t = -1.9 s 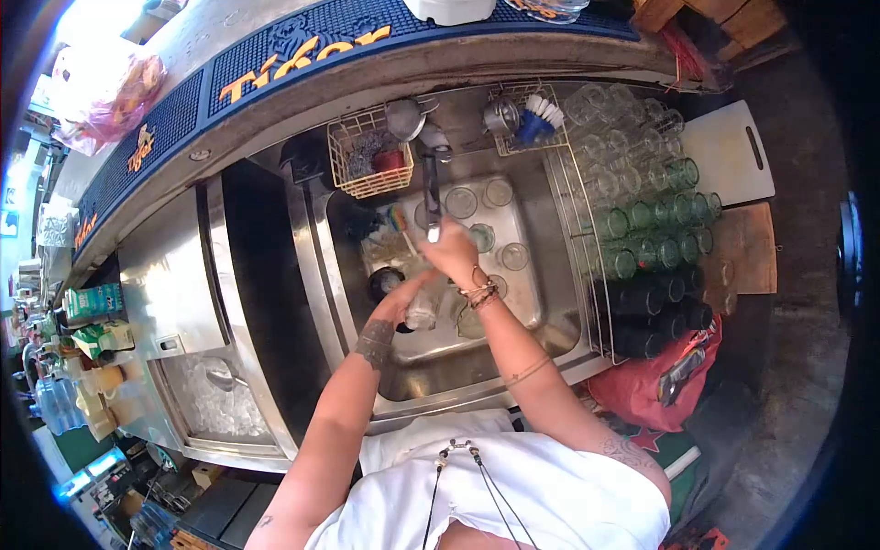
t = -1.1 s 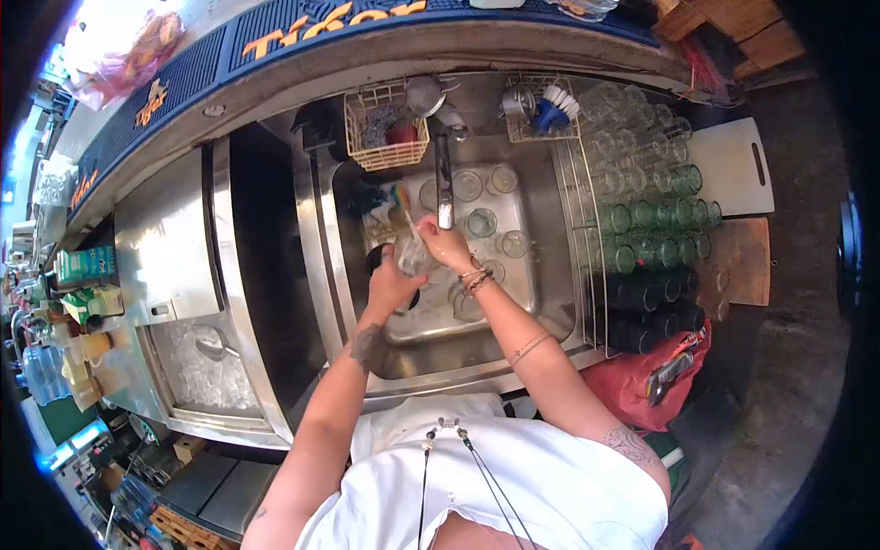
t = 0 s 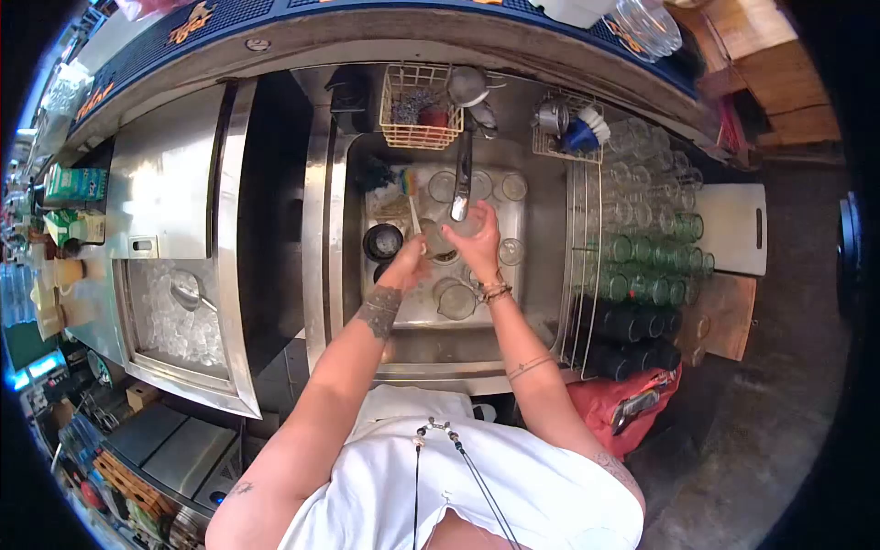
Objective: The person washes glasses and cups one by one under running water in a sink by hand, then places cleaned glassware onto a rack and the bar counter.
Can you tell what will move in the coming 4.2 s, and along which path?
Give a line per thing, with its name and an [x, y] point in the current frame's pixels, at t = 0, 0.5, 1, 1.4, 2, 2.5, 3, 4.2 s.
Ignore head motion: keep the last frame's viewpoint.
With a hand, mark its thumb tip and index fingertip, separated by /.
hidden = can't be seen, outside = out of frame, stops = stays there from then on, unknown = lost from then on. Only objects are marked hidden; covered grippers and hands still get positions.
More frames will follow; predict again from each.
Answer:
clear drinking glass: [465, 223] [437, 221] [437, 223] [438, 226] [445, 243] [442, 258] [454, 235] [471, 239]
left hand: [434, 229]/[425, 225] [449, 209]/[432, 206] [450, 214]/[427, 212] [440, 214]/[411, 197] [457, 254]/[440, 213] [457, 221]/[421, 210] [441, 212]/[445, 204] [437, 226]/[443, 236]
right hand: [442, 229]/[474, 202] [440, 246]/[436, 237] [426, 235]/[425, 228] [467, 234]/[458, 232] [458, 210]/[448, 211] [461, 217]/[445, 218] [436, 250]/[464, 225] [459, 247]/[498, 227]

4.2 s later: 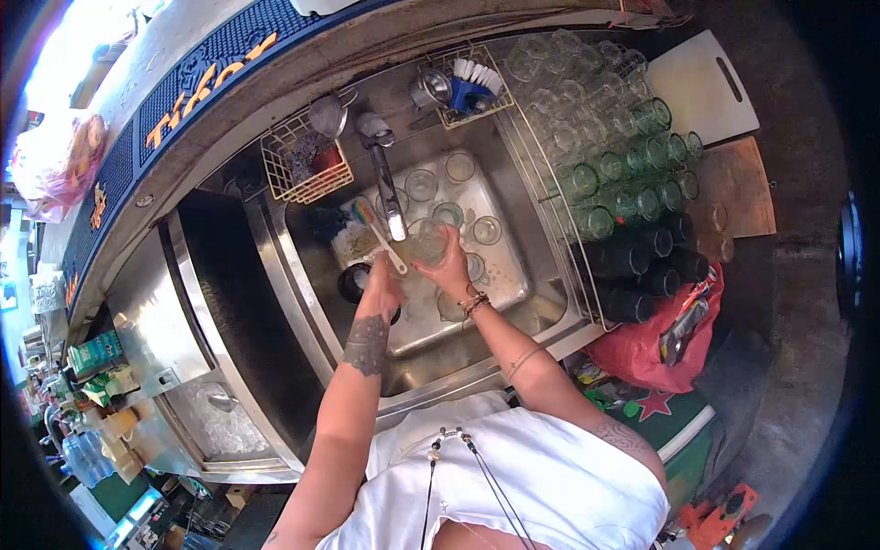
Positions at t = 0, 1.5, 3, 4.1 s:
clear drinking glass: [424, 247] [389, 233] [404, 236] [397, 258]
left hand: [389, 249]/[403, 254] [399, 231]/[390, 226] [425, 242]/[395, 224] [372, 254]/[370, 256]
right hand: [415, 261]/[444, 222] [428, 231]/[411, 229] [425, 237]/[411, 253] [406, 223]/[391, 237]

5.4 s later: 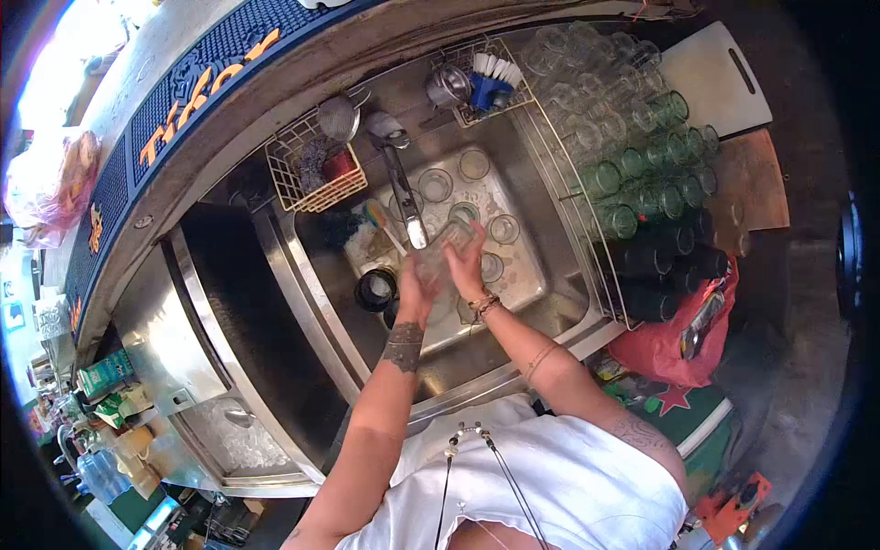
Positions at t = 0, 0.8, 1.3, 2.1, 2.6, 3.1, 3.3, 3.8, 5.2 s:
clear drinking glass: [443, 249] [419, 264] [425, 261] [482, 224] [420, 258] [459, 233] [516, 216] [660, 42] [614, 41]
clear drinking glass: [404, 205] [404, 205] [406, 206] [444, 269] [437, 311] [424, 281] [437, 274] [433, 267] [433, 256]
left hand: [412, 254]/[427, 253] [380, 270]/[368, 256] [399, 198]/[401, 191] [451, 293]/[425, 260] [451, 331]/[428, 295] [449, 324]/[432, 291] [450, 295]/[433, 258] [453, 287]/[427, 244] [448, 272]/[440, 255]
right hand: [436, 248]/[465, 219] [432, 238]/[410, 250] [444, 232]/[417, 236] [460, 238]/[507, 204] [427, 226]/[424, 237] [446, 240]/[486, 220] [491, 236]/[549, 198] [641, 37]/[692, 44] [430, 304]/[440, 270]

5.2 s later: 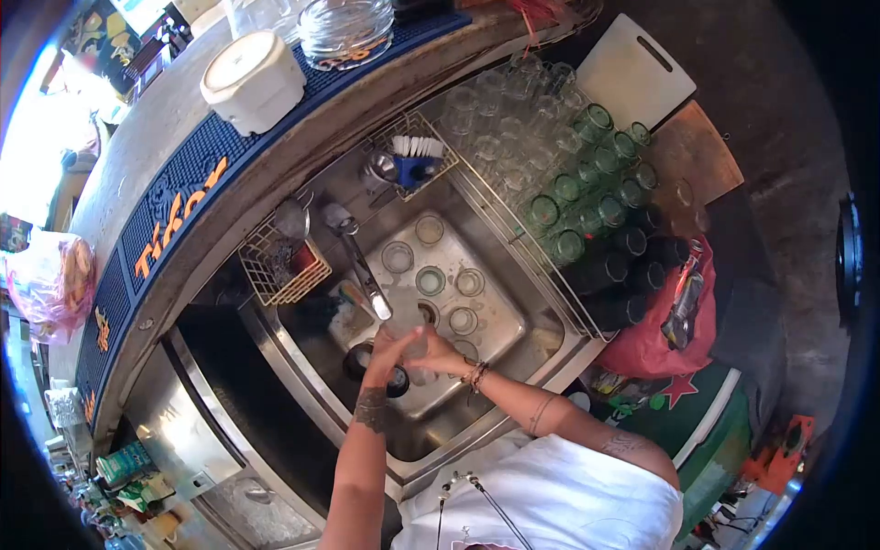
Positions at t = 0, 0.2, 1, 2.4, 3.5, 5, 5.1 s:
clear drinking glass: [404, 322] [403, 333] [418, 355] [415, 354] [413, 348] [402, 328] [400, 328]
left hand: [417, 333]/[410, 320] [423, 350]/[391, 322] [438, 363]/[427, 324] [417, 339]/[409, 326] [430, 361]/[390, 341] [384, 321]/[367, 311] [368, 306]/[355, 297]
right hand: [408, 365]/[411, 333] [427, 333]/[420, 312] [418, 368]/[413, 366] [392, 325]/[413, 328] [409, 321]/[396, 336] [417, 306]/[400, 308] [418, 311]/[399, 316]

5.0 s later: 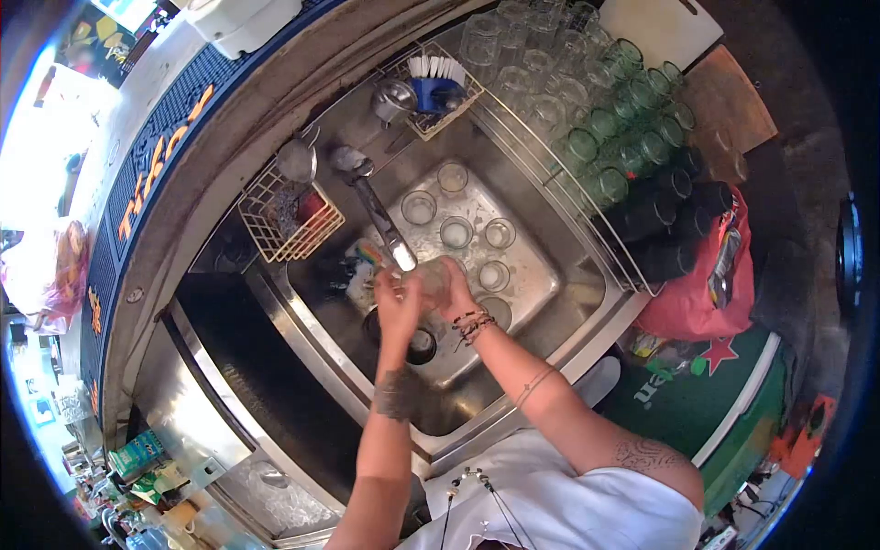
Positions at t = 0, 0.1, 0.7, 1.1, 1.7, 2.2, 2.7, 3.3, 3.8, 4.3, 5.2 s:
clear drinking glass: [428, 283] [424, 284] [417, 298] [472, 250] [445, 251] [423, 285] [436, 249] [444, 256] [609, 99] [602, 2] [583, 29]
clear drinking glass: [418, 208] [418, 208] [417, 209] [414, 254] [444, 335] [454, 340] [438, 308] [437, 309] [434, 288] [458, 290] [442, 293]
left hand: [407, 276]/[387, 266] [388, 261]/[373, 252] [425, 232]/[419, 192] [428, 269]/[407, 237] [463, 343]/[428, 320] [473, 350]/[438, 326] [465, 336]/[439, 318] [459, 325]/[436, 304] [446, 297]/[433, 287] [418, 281]/[432, 284] [440, 283]/[426, 266]
right hand: [444, 259]/[424, 261] [445, 265]/[423, 272] [431, 266]/[413, 278] [456, 251]/[479, 245] [440, 241]/[460, 235] [424, 258]/[413, 274] [421, 264]/[444, 233] [429, 256]/[457, 249] [559, 122]/[625, 75] [580, 14]/outside [444, 335]/[445, 294]

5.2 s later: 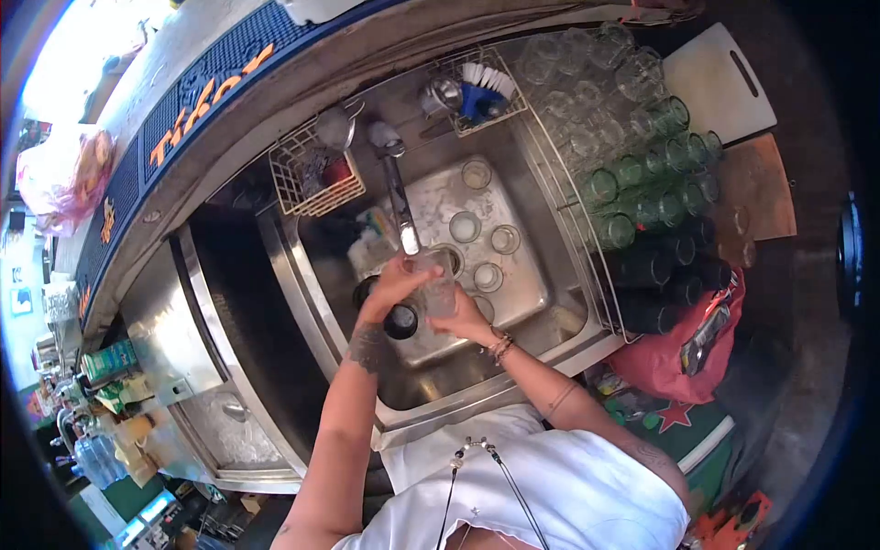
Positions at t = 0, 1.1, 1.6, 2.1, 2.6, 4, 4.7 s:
clear drinking glass: [436, 282] [430, 284] [429, 301] [432, 290] [435, 278] [437, 238] [510, 233]
clear drinking glass: [418, 262] [418, 262] [418, 262] [418, 262] [418, 262] [430, 298] [434, 276]
left hand: [436, 273]/[428, 253] [446, 301]/[430, 268] [421, 261]/[443, 269] [424, 248]/[427, 254] [453, 292]/[427, 258] [453, 294]/[437, 272] [457, 290]/[439, 268]
right hand: [427, 320]/[438, 282] [422, 276]/[418, 292] [420, 252]/[419, 258] [434, 272]/[436, 263] [448, 256]/[430, 265] [420, 248]/[450, 215] [484, 247]/[541, 215]

